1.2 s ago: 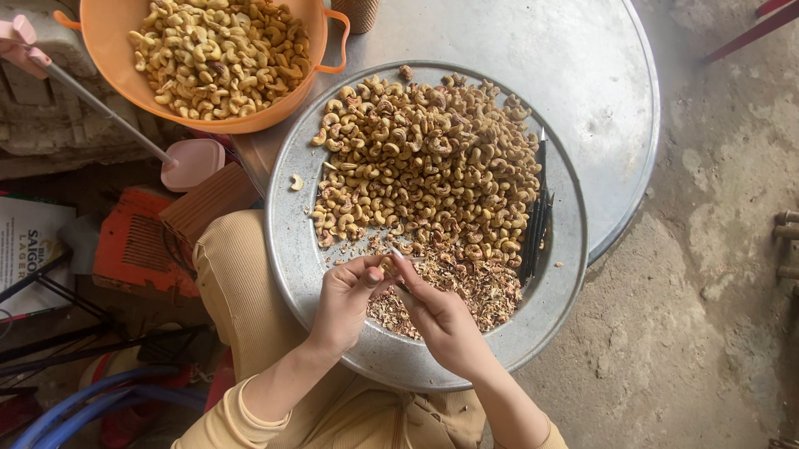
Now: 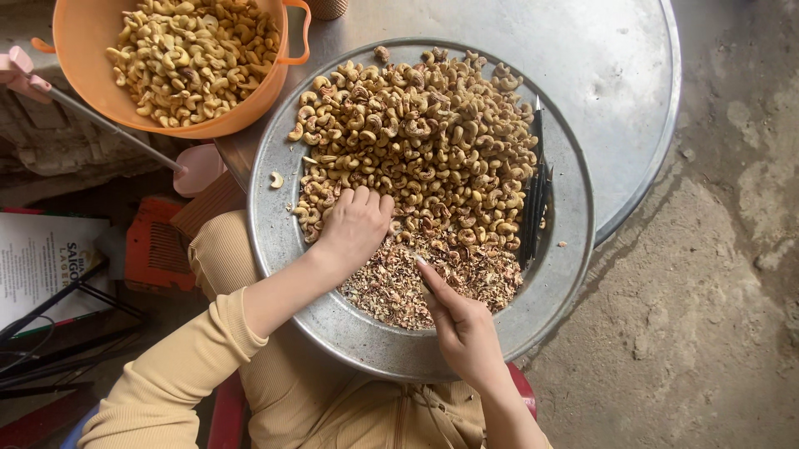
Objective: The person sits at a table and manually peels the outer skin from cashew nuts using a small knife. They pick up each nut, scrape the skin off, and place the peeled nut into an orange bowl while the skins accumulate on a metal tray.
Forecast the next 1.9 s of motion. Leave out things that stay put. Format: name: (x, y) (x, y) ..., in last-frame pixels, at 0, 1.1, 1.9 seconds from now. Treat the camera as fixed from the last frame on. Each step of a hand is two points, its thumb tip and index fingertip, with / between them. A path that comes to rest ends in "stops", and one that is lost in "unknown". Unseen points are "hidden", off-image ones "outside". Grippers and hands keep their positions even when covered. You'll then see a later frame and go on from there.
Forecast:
small peeling knife: (422, 274) (382, 273) (378, 280)
cashew nut: hidden (360, 262) (365, 285)
left hand: (369, 211)/(374, 211) (360, 266)/(359, 275) (372, 284)/(367, 304)
right hand: (428, 301)/(420, 262) (388, 302)/(381, 262) (392, 310)/(370, 276)

